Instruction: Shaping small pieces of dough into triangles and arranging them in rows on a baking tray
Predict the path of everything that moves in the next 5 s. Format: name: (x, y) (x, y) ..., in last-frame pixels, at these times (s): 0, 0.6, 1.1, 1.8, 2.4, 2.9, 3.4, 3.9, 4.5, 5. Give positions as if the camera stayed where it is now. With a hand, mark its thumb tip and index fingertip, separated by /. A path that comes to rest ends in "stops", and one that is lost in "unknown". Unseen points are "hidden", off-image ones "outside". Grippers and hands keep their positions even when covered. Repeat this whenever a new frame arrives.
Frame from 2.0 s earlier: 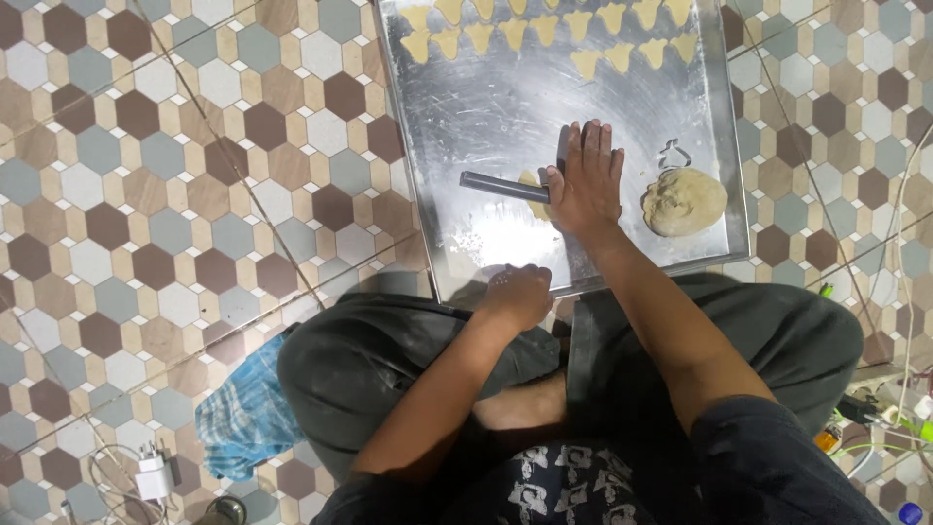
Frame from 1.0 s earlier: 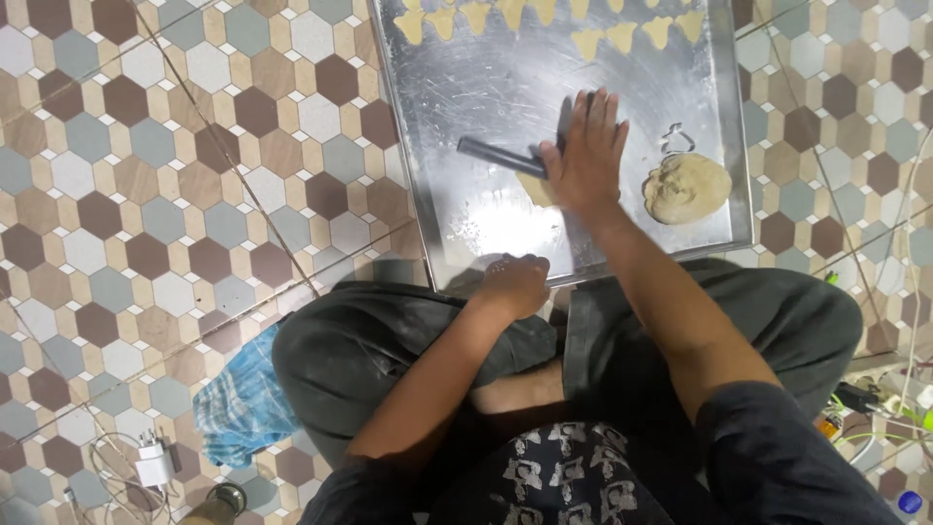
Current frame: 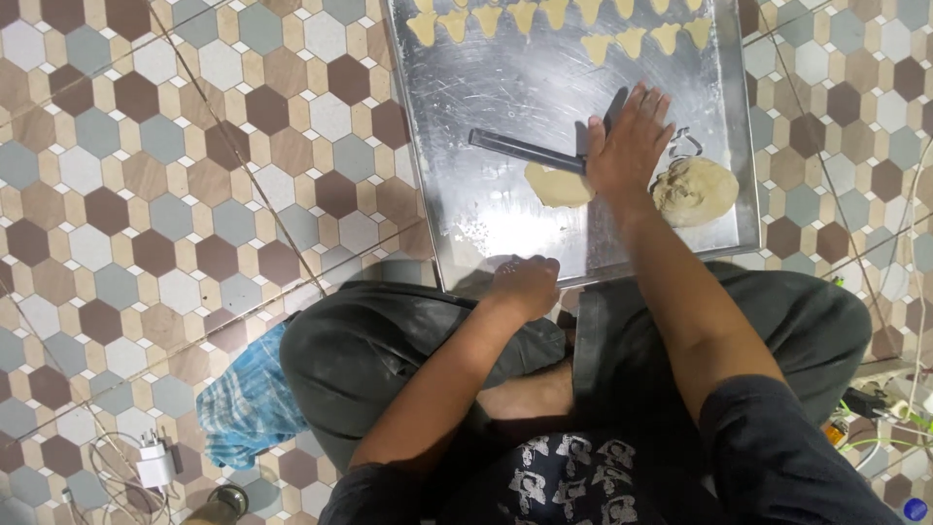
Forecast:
dark metal rolling pin: (547, 156) (547, 138) (537, 177) (533, 189) (539, 193) (538, 200) (538, 201) (538, 202) (532, 197) (531, 192)
flattened piece of dough: (558, 184) (558, 184) (551, 192) (547, 193) (544, 186) (544, 179) (544, 175) (542, 179) (537, 198) (538, 210)
left hand: (554, 288)/(548, 272) (552, 291)/(545, 276) (549, 275)/(544, 260) (516, 146)/(499, 101) (510, 168)/(507, 119) (509, 178)/(506, 134) (513, 178)/(503, 140) (512, 175)/(497, 140) (514, 156)/(502, 116) (512, 142)/(499, 102)
right hand: (591, 116)/(641, 86) (572, 160)/(578, 130) (566, 196)/(572, 163) (571, 160)/(607, 120) (578, 170)/(611, 130) (579, 178)/(608, 146) (575, 181)/(606, 149) (576, 175)/(608, 146) (573, 157)/(613, 127) (577, 143)/(616, 114)

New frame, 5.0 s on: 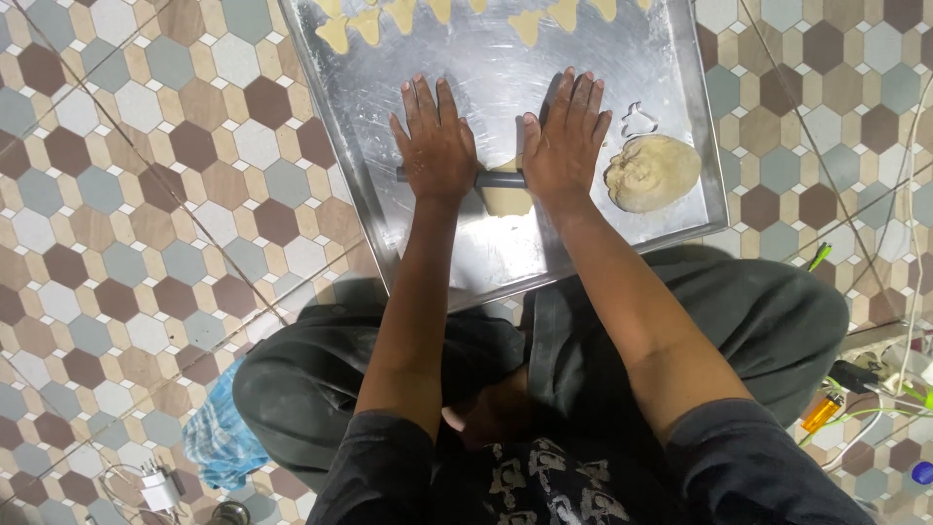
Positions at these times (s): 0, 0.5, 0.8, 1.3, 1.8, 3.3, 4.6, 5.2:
dark metal rolling pin: (488, 178) (489, 180) (491, 181) (489, 173) (490, 164) (494, 151) (488, 221) (490, 217)
flattened piece of dough: (506, 191) (507, 200) (509, 206) (524, 204) (527, 202) (507, 183) (507, 183) (506, 194)
left hand: (461, 124)/(438, 82) (455, 120)/(431, 83) (467, 123)/(442, 85) (510, 122)/(486, 82) (506, 118)/(483, 76) (454, 160)/(465, 131) (454, 213)/(460, 203) (480, 174)/(452, 144)
right hand: (530, 116)/(572, 74) (532, 107)/(575, 67) (531, 103)/(576, 63) (535, 94)/(575, 52) (535, 101)/(567, 54) (627, 188)/(653, 132) (534, 157)/(568, 109) (530, 156)/(571, 108)

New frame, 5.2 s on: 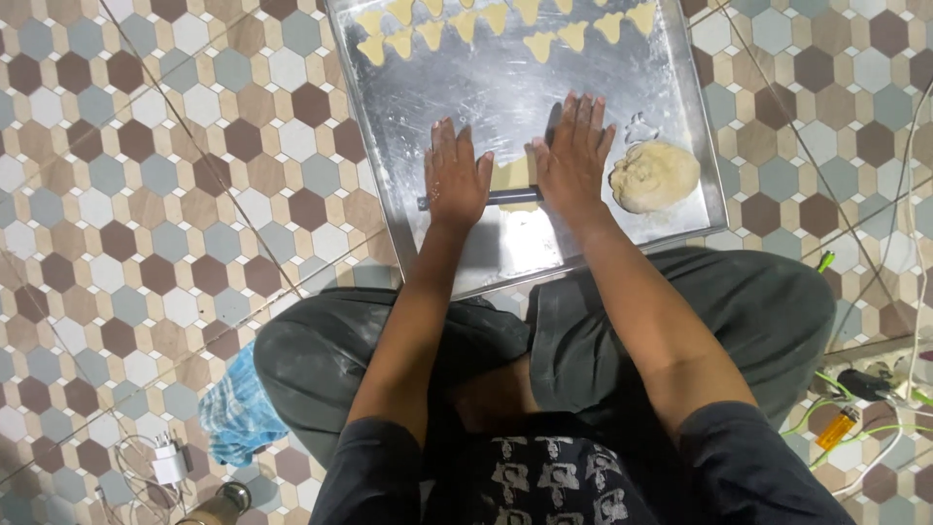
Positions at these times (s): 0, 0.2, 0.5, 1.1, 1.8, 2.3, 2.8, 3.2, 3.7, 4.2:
dark metal rolling pin: (499, 197) (502, 196) (503, 191) (504, 195) (503, 196) (505, 205) (502, 199) (492, 186) (493, 173) (490, 174)
flattened piece of dough: (515, 179) (516, 177) (513, 171) (511, 166) (512, 155) (520, 158) (498, 157) (489, 156) (513, 182) (506, 190)
left hand: (490, 155)/(466, 130) (494, 145)/(461, 119) (485, 150)/(457, 117) (484, 157)/(461, 125) (490, 178)/(466, 144) (513, 214)/(480, 167) (482, 195)/(451, 152) (465, 180)/(440, 140) (470, 141)/(445, 107) (462, 130)/(433, 100)
right hand: (536, 140)/(572, 96) (532, 135)/(568, 93) (529, 135)/(563, 91) (532, 141)/(561, 101) (530, 160)/(563, 123) (563, 148)/(609, 116) (497, 164)/(519, 119) (485, 138)/(504, 90) (479, 95)/(500, 49) (473, 124)/(490, 78)

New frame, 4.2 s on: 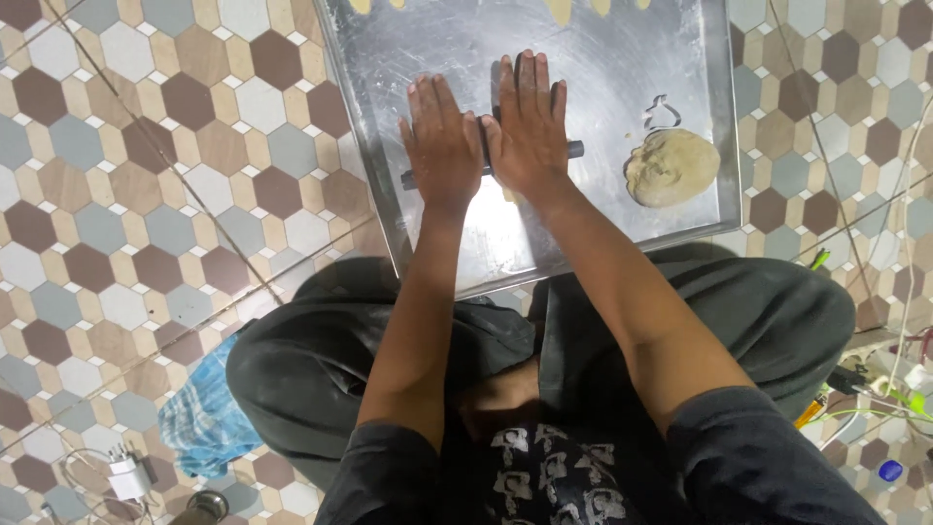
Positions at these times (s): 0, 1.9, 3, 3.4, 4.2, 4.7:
dark metal rolling pin: (493, 165) (490, 112) (483, 62) stops
small metal cookie cutter: (660, 114) (660, 114) (666, 131) (584, 173) (524, 180) (517, 177)
flattened piece of dough: (509, 184) (525, 167) stops
left hand: (469, 118)/(436, 79) (449, 23)/outside (572, 248)/(576, 192) (498, 304)/(472, 251) (500, 211)/(488, 183) (503, 199)/(502, 193)
right hand: (485, 115)/(509, 61) (614, 1)/outside (664, 146)/(683, 123) (588, 192)/(588, 162) (544, 198)/(536, 154) (540, 190)/(534, 176)

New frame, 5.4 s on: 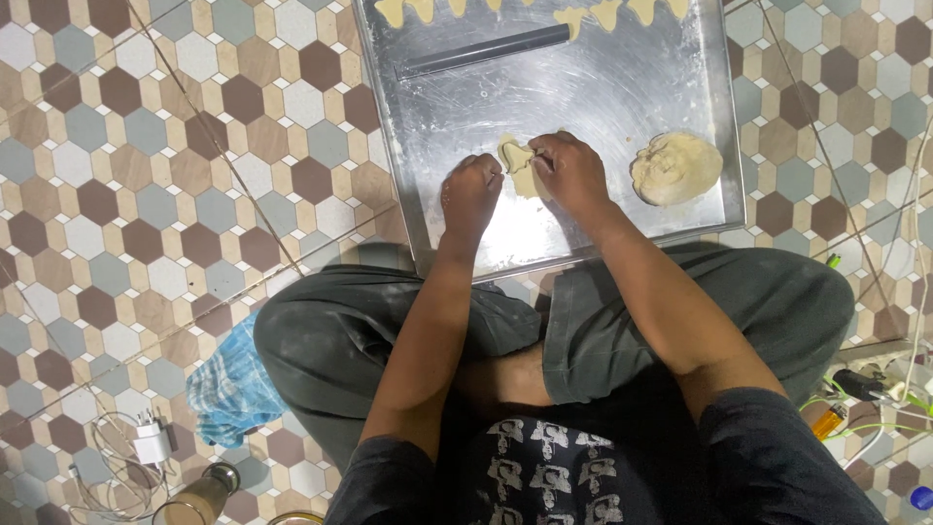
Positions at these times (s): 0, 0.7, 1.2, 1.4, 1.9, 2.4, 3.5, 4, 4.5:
dark metal rolling pin: (484, 52) (484, 52) (484, 52) (484, 52) (484, 52) (481, 58) (507, 165) (510, 171) (516, 170)
left hand: (497, 178)/(496, 176) (501, 179)/(503, 180) (499, 179)/(501, 180) (502, 179)/(502, 178) (494, 172)/(497, 163) (472, 150)/(475, 139) (494, 133)/(483, 100) (513, 119)/(494, 86) (516, 118)/(500, 85)
right hand: (539, 163)/(532, 150) (536, 159)/(533, 148) (536, 162)/(533, 148) (535, 164)/(533, 148) (558, 125)/(558, 108) (527, 58)/(523, 44) (529, 200)/(539, 169) (526, 199)/(542, 191) (525, 197)/(545, 155)

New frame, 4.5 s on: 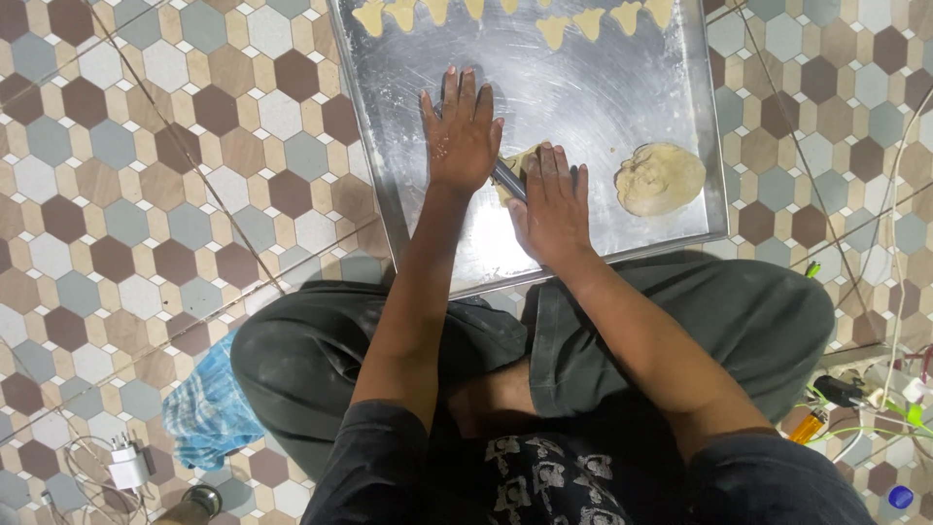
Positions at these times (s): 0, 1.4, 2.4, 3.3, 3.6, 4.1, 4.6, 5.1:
dark metal rolling pin: (503, 175) (504, 169) (510, 169) (513, 166) (503, 168) (507, 166) (520, 155) (508, 163)
left hand: (502, 120)/(485, 85) (502, 113)/(485, 84) (502, 117)/(487, 87) (502, 115)/(488, 77) (490, 133)/(477, 97) (497, 128)/(483, 90) (515, 93)/(499, 57) (499, 127)/(489, 90)
right hand: (512, 203)/(533, 159) (531, 182)/(554, 146) (532, 179)/(559, 144) (538, 167)/(567, 133) (527, 177)/(552, 146) (533, 172)/(562, 139) (554, 140)/(586, 113) (538, 164)/(565, 134)

